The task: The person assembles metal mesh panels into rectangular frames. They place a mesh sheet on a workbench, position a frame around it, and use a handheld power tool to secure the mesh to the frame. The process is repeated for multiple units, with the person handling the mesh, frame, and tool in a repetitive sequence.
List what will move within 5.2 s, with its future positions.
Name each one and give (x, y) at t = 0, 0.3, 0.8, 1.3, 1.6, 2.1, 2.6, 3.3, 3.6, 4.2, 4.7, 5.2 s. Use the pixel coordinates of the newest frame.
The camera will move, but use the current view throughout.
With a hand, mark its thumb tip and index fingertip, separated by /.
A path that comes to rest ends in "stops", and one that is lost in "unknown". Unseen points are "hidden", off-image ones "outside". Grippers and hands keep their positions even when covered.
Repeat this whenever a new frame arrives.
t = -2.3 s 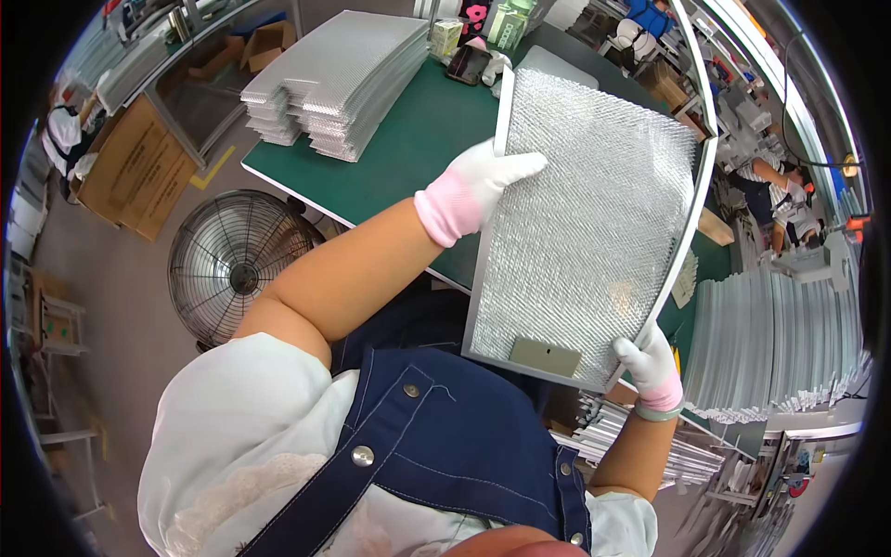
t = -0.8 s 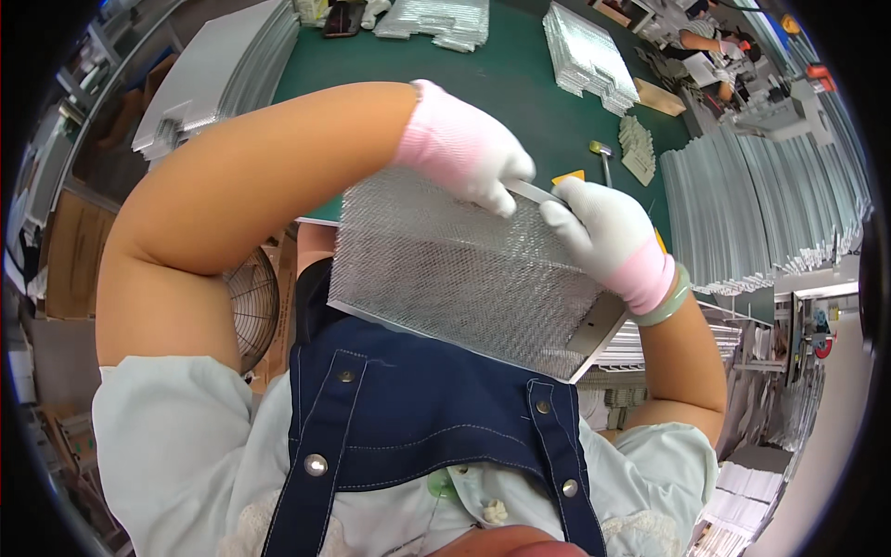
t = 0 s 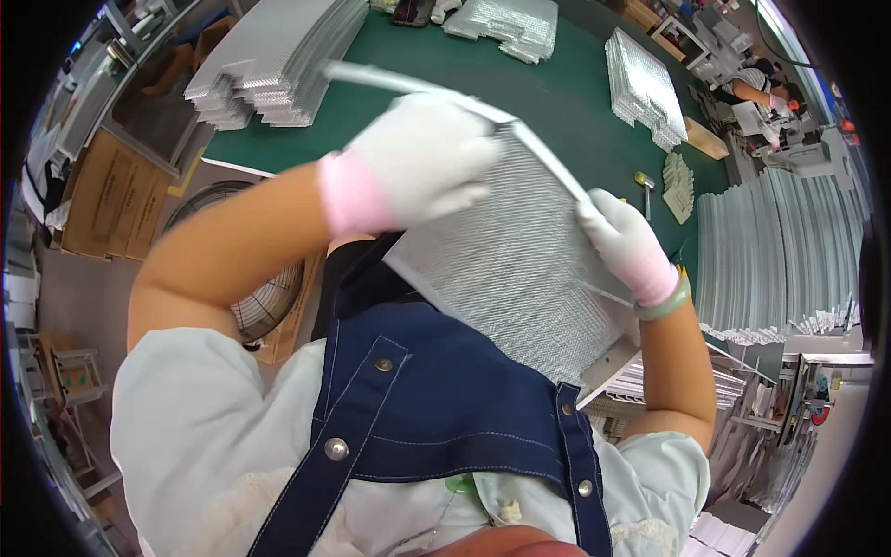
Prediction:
framed metal mesh filter panel: (508, 251) (551, 218) (603, 114) (636, 173) (626, 138) (583, 112) (595, 103) (546, 206) (541, 197) (549, 194) (550, 197) (546, 205)
left hand: (488, 195)/(485, 159) (484, 229)/(480, 219) (479, 190)/(479, 180) (470, 196)/(466, 184) (470, 202)/(472, 186) (579, 27)/(583, 20) (571, 24)/(572, 16) (556, 122)/(557, 122) (538, 105)/(525, 81) (541, 114)/(535, 74) (537, 121)/(541, 80) (545, 130)/(548, 90)
right hand: (567, 201)/(574, 214) (646, 181)/(640, 188) (560, 218)/(565, 192) (554, 234)/(561, 214) (550, 234)/(555, 217) (650, 160)/(654, 128) (689, 119)/(700, 68) (629, 173)/(625, 146) (624, 169)/(621, 144) (630, 175)/(628, 152) (628, 181)/(626, 157) (572, 132)/(580, 108)

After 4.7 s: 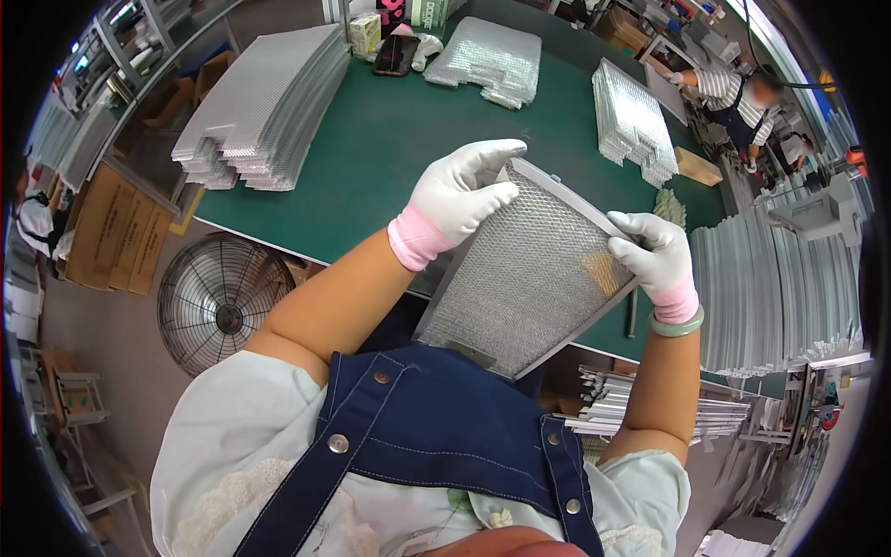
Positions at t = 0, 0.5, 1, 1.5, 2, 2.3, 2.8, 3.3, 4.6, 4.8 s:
framed metal mesh filter panel: (526, 269) (519, 283) (511, 283) (511, 293) (647, 259) (569, 169) (570, 168) (572, 172) (590, 180) (583, 179)
small mallet with black handle: (633, 306) (633, 306) (633, 306) (633, 306) (633, 306) (633, 306) (656, 251) (680, 287) (657, 301) (657, 301)
orange power screwdriver with gray screw feeder: (828, 198) (828, 198) (828, 198) (828, 198) (828, 198) (828, 198) (828, 198) (828, 198) (804, 206) (797, 227)
left hand: (512, 193)/(517, 146) (518, 205)/(523, 159) (512, 208)/(516, 159) (509, 215)/(507, 169) (636, 228)/(672, 156) (617, 297)/(626, 238) (610, 295)/(610, 255) (609, 298)/(613, 257) (649, 291)/(642, 263) (653, 289)/(637, 261)
right hand: (610, 246)/(609, 219) (547, 204)/(557, 177) (540, 202)/(549, 170) (530, 211)/(542, 178) (715, 239)/(734, 202) (587, 294)/(597, 268) (647, 269)/(651, 267) (713, 299)/(709, 266) (810, 214)/(851, 193) (811, 242)/(848, 230)

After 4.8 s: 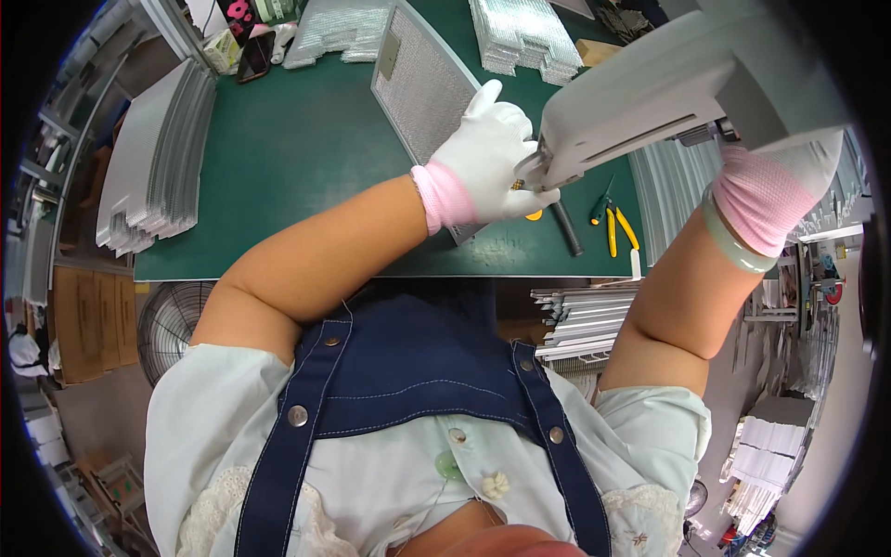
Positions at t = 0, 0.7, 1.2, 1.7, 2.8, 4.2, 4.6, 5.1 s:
framed metal mesh filter panel: (429, 107) (428, 108) (430, 105) (434, 89) (356, 175) (523, 308) (518, 301) (508, 290)
orange power screwdriver with gray screw feeder: (724, 84) (675, 59) (644, 49) (633, 31) (658, 169) (750, 141) (698, 126) (673, 70)
left hand: (552, 200)/(526, 172) (553, 196)/(528, 169) (551, 194)/(521, 173) (546, 209)/(555, 155) (307, 83)/(293, 72) (507, 264)/(487, 241) (505, 257)/(488, 232) (510, 241)/(500, 221)
right hand: (744, 94)/(796, 69) (729, 34)/outside (671, 18)/(643, 10) (682, 19)/(675, 6) (695, 145)/(712, 120) (791, 92)/(790, 67) (722, 32)/outside (686, 70)/(680, 19)

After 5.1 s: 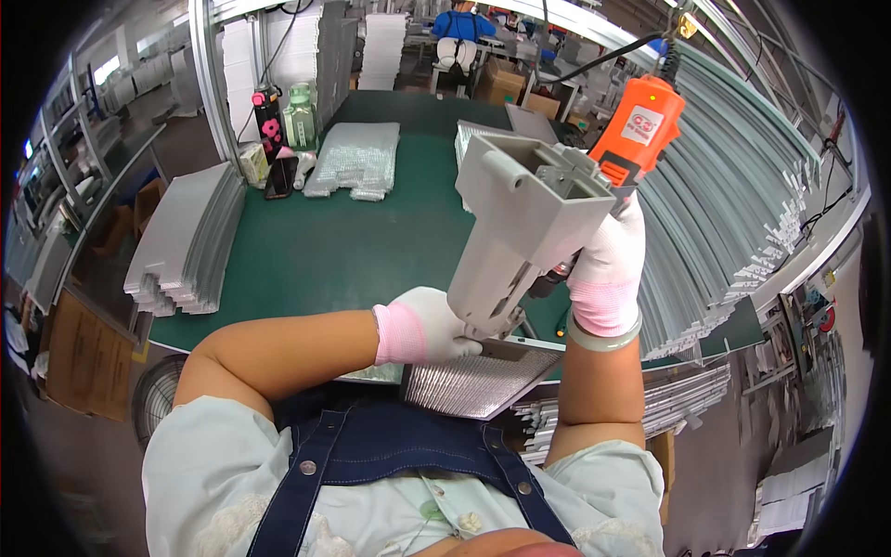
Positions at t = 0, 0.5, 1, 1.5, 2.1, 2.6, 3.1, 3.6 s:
framed metal mesh filter panel: (473, 379) (462, 381) (347, 314) (291, 110) (767, 199) (786, 122) (750, 103) (750, 103)
orange power screwdriver with gray screw feeder: (571, 195) (620, 181) (622, 176) (632, 131) (651, 145) (651, 145) (642, 107) (601, 187)
left hand: (478, 347)/(470, 333) (417, 373)/(411, 359) (228, 333)/(227, 304) (193, 251)/(180, 218) (439, 336)/(471, 300) (368, 319)/(372, 286) (599, 158)/(613, 84) (568, 244)/(591, 181)
right hand: (567, 196)/(570, 155) (643, 147)/(652, 138) (636, 153)/(653, 150) (645, 123)/(675, 111) (772, 347)/(769, 327) (842, 162)/(834, 172) (614, 129)/(641, 112) (565, 245)/(606, 197)

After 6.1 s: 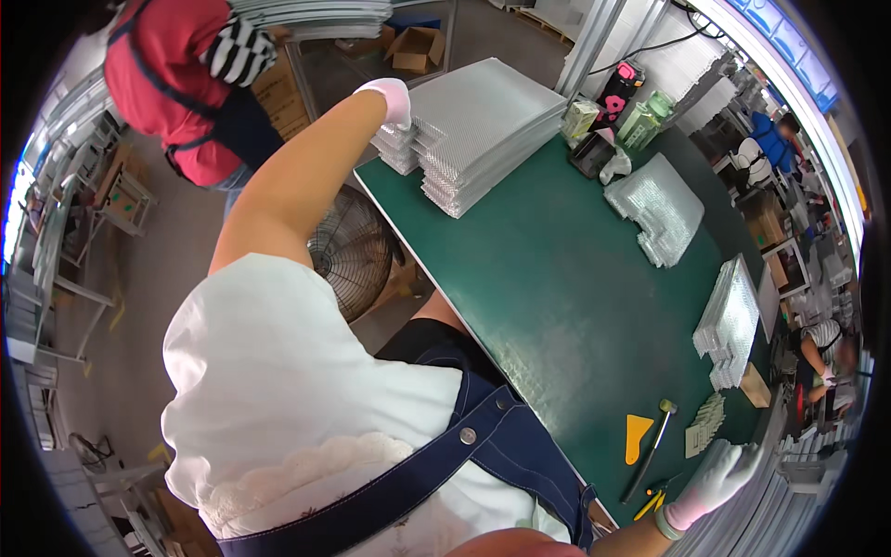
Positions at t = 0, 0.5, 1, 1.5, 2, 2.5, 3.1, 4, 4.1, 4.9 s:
notched silver mesh sheet: (476, 111) (521, 65) (587, 336) (577, 342) (577, 342) (577, 342) (577, 342) (577, 342) (577, 342) hidden
notched thin wavy mesh sheet: (659, 206) (659, 206) (659, 206) (665, 205) (673, 199) (667, 203) (692, 176) (596, 345) stops
left hand: (402, 125)/(388, 115) (425, 61)/(415, 48) (585, 327)/(564, 298) (634, 196)/(623, 185) (650, 179)/(645, 155) (650, 190)/(633, 173) (656, 161)/(663, 149) (560, 344)/(561, 311) (559, 344)/(559, 311) (549, 340)/(551, 313)
right hand: (744, 453)/(760, 449) (681, 435)/(701, 425) (581, 397)/(601, 379) (670, 245)/(689, 252) (689, 237)/(702, 238) (681, 233)/(697, 228) (705, 232)/(713, 228) (586, 405)/(612, 406) stops

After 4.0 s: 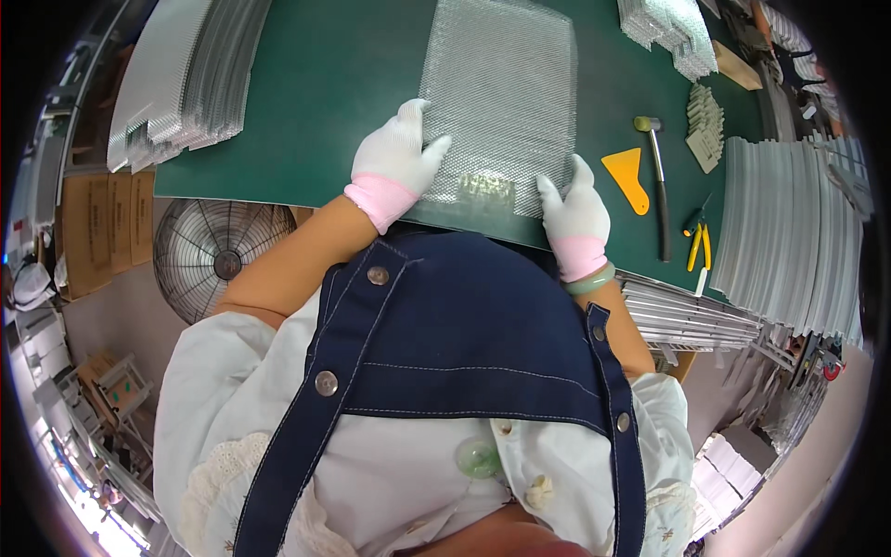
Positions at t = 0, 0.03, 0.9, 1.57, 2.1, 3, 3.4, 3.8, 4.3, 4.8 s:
notched shiny mesh sheet: (675, 21) (675, 21) (675, 21) (675, 21) outside outside outside (521, 68) (492, 94) (490, 93)
left hand: (447, 138)/(419, 102) (447, 139)/(419, 104) (436, 141)/(416, 112) (438, 141)/(447, 97) (471, 117)/(469, 77) (459, 125)/(468, 82) outside (474, 116)/(429, 77) (455, 141)/(406, 110) (450, 137)/(403, 116)
right hand: (540, 179)/(577, 159) (540, 178)/(575, 159) (537, 181)/(571, 160) (534, 180)/(548, 138) outside/(648, 2) unknown

